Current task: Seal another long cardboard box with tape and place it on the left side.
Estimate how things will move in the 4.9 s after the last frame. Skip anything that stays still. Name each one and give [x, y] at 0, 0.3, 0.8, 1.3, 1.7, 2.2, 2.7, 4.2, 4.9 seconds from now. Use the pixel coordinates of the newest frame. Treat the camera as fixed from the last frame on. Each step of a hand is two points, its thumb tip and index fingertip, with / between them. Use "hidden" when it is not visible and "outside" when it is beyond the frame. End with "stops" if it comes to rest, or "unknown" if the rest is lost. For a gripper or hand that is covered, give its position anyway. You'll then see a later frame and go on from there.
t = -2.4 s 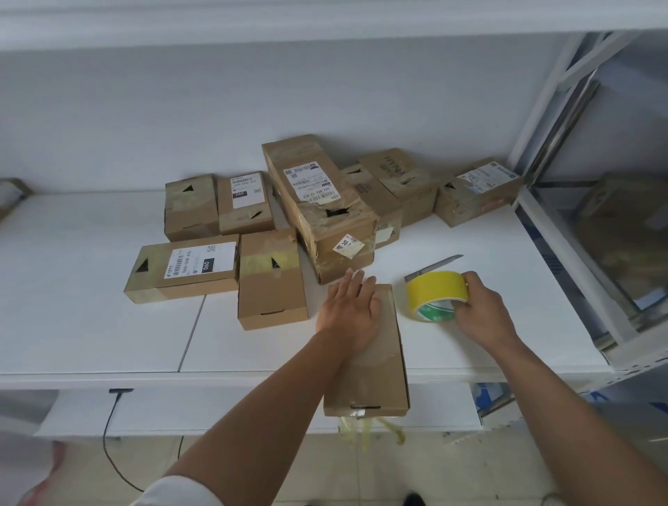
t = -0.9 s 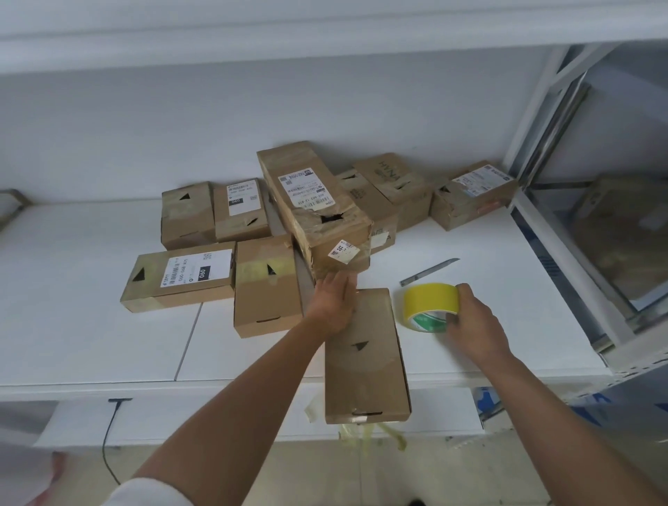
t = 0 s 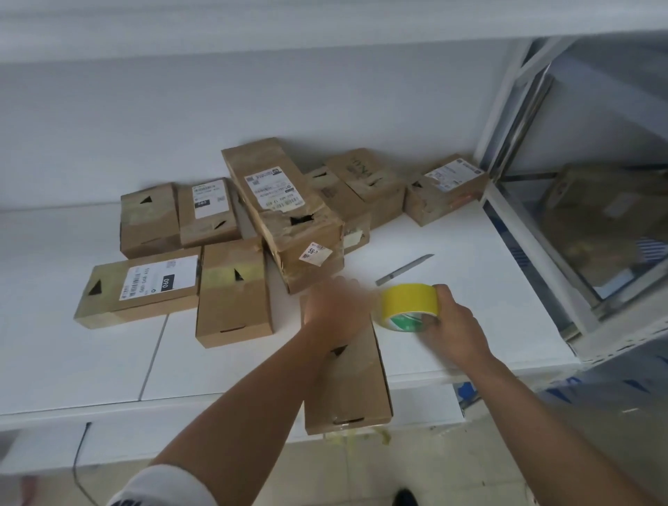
long flat cardboard box: [347, 364] [339, 363] [341, 364] [336, 367] [337, 366] [329, 364] [329, 366] [335, 368] [333, 370]
yellow tape roll: [408, 307] [408, 306] [444, 300] [453, 303] [456, 308] stops
metal utility knife: [404, 269] [404, 269] [404, 269] [404, 269] [404, 269] [404, 269] [421, 262] [382, 250] [372, 276]
left hand: [370, 292]/[356, 293] [367, 298]/[351, 297] [371, 299]/[345, 287] [367, 296]/[337, 290] [363, 295]/[341, 278] [327, 291]/[322, 300] [358, 298]/[314, 290] [350, 299]/[343, 300] [349, 297]/[339, 305]
right hand: [423, 318]/[430, 299] [414, 313]/[420, 315] [457, 308]/[452, 259] [465, 307]/[464, 271] [408, 262]/[409, 229] [342, 294]/[342, 296] [396, 275]/[389, 269] [369, 230]/[366, 235] [361, 262]/[364, 260]

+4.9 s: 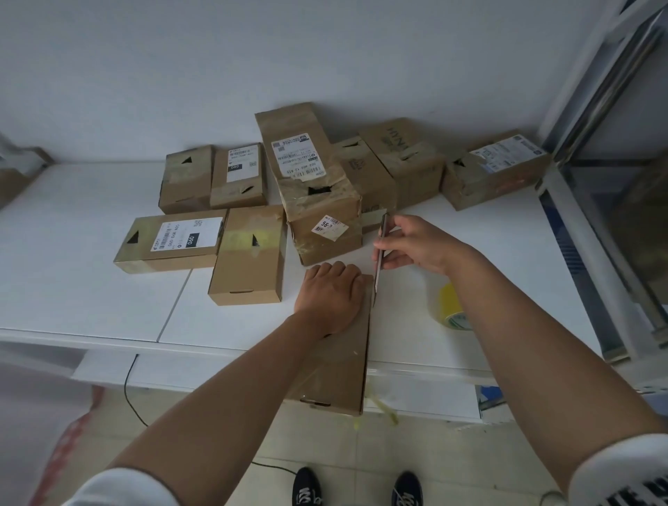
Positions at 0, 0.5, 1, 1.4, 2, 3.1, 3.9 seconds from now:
long flat cardboard box: [333, 346] [332, 346] [332, 345] [332, 345] [331, 347] [327, 354] outside
metal utility knife: [379, 257] [380, 251] [395, 239] [420, 245] [403, 266] [415, 259] hidden
left hand: [358, 276]/[350, 283] [357, 276]/[351, 281] [357, 275]/[352, 281] [372, 288]/[356, 276] [376, 306]/[364, 259] [305, 275]/[298, 266] outside
right hand: [374, 241]/[379, 239] [375, 239]/[381, 235] [394, 222]/[400, 217] [415, 227]/[427, 224] [395, 215]/[402, 219] [352, 252]/[336, 269] outside

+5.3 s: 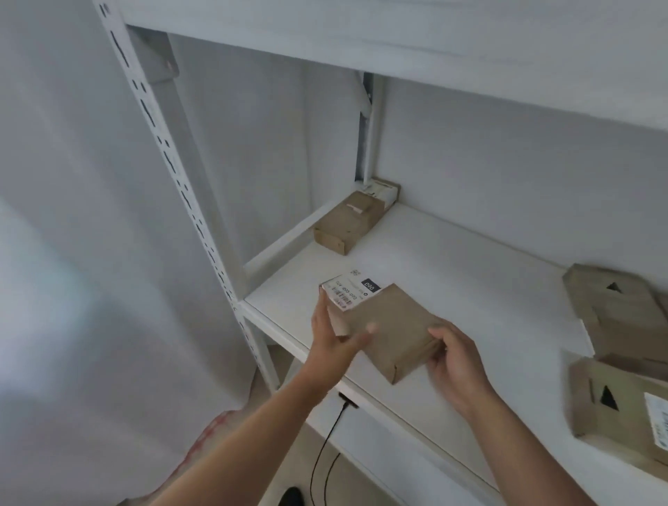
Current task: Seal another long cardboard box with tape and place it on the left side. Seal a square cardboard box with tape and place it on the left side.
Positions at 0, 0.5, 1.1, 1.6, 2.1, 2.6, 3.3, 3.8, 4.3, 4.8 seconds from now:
long flat cardboard box: [383, 323] [391, 291] [418, 259] [425, 218] stops
flat cardboard box with white 060 label: [631, 415] [631, 415] [631, 415] [631, 415] [631, 415] [631, 415] [661, 428] outside outside outside
left hand: [375, 327]/[337, 286] [380, 295]/[362, 298] [335, 274]/[338, 259] [338, 275]/[337, 256] [357, 279]/[359, 261] [504, 381]/[528, 385] [613, 405]/[578, 383] [629, 394]/[619, 382] outside outside
right hand: [428, 332]/[418, 318] [388, 332]/[394, 307] [395, 299]/[415, 271] [407, 249]/[428, 227] [408, 283]/[419, 269] [608, 435]/[603, 436] outside outside outside outside

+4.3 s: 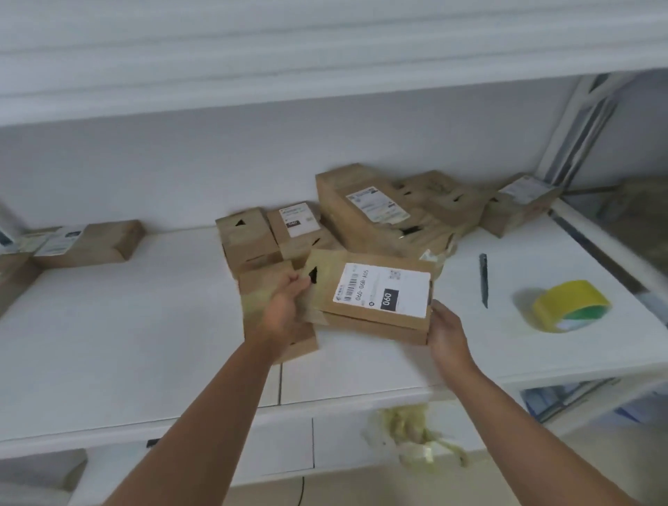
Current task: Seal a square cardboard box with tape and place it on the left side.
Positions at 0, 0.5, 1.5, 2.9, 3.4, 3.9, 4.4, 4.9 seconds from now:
yellow tape roll: [571, 306] [571, 306] [548, 315] [448, 325] [436, 388] [469, 402] [456, 352] [520, 373]
flat cardboard box with white 060 label: [367, 293] [425, 334] [404, 325] [404, 325] [404, 325] [402, 362] [384, 351] [435, 351]
left hand: [310, 281]/[313, 281] [385, 323]/[377, 315] [512, 327]/[511, 311] [361, 313]/[372, 315] [356, 310]/[359, 311] [361, 349]/[363, 356] [350, 349]/[350, 354] [404, 350]/[414, 355]
right hand: [420, 316]/[405, 314] [504, 267]/[501, 271] [530, 295]/[566, 307] [443, 308]/[473, 318] [424, 338]/[419, 337] [423, 348]/[416, 355] [395, 309]/[399, 324] [452, 328]/[455, 346]

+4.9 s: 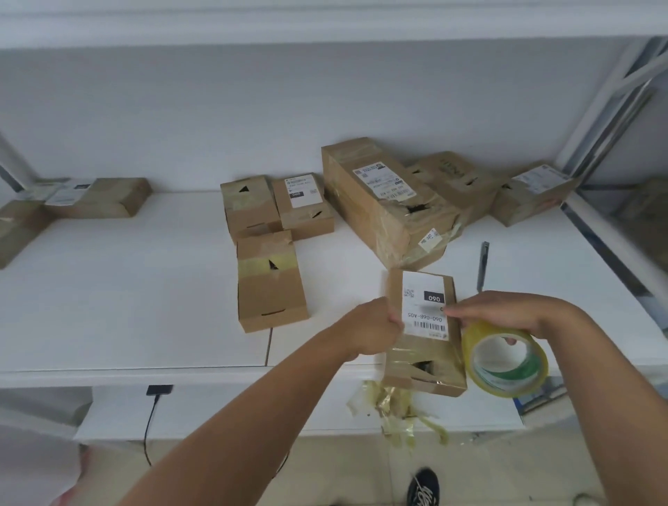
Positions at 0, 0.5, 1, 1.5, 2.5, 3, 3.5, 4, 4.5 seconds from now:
yellow tape roll: [504, 359] [423, 336] [423, 313] [425, 320] [418, 326] stops
flat cardboard box with white 060 label: [423, 330] [352, 321] [353, 301] stops
left hand: [391, 325]/[400, 331] [327, 316]/[326, 328] [313, 304]/[318, 310] [319, 305]/[325, 311] [314, 318]/[317, 300] [315, 326]/[319, 302] [310, 335]/[318, 309] [310, 339]/[324, 330] [328, 353]/[330, 334]
right hand: [441, 309]/[443, 327] [370, 292]/[366, 294] [380, 280]/[384, 284] [408, 327]/[395, 306] [400, 324]/[389, 311] stops

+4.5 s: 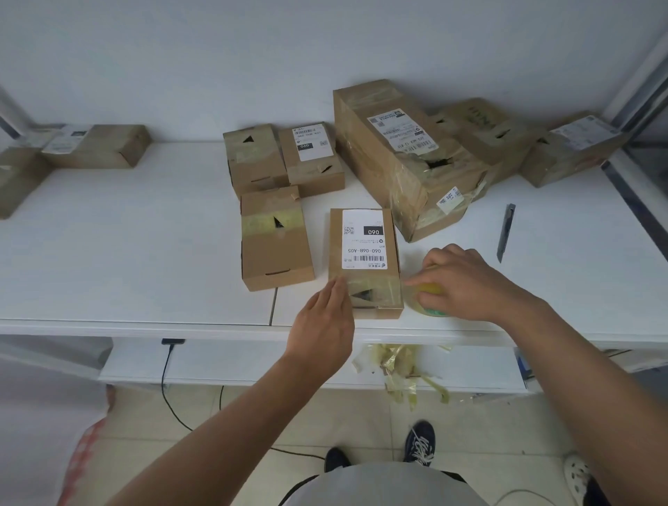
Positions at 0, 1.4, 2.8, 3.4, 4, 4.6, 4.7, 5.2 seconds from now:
yellow tape roll: [431, 296] [433, 292] [446, 291] [459, 287] [458, 288] [460, 278] [454, 270] [404, 261]
flat cardboard box with white 060 label: [364, 262] [366, 261] [366, 261] [367, 259] [367, 260] [360, 255] [355, 251] [350, 253]
left hand: [334, 316]/[338, 296] [388, 270]/[365, 244] [404, 269]/[373, 240] [414, 275]/[373, 236] [410, 274]/[386, 237] [397, 268]/[375, 230] [389, 260]/[365, 224] [343, 260]/[337, 232]
right hand: [413, 290]/[397, 279] [424, 254]/[420, 261] [440, 254]/[434, 267] [440, 265]/[442, 258] [450, 266]/[456, 268] [462, 252]/[473, 265] [458, 246]/[471, 257] [408, 234]/[413, 242]

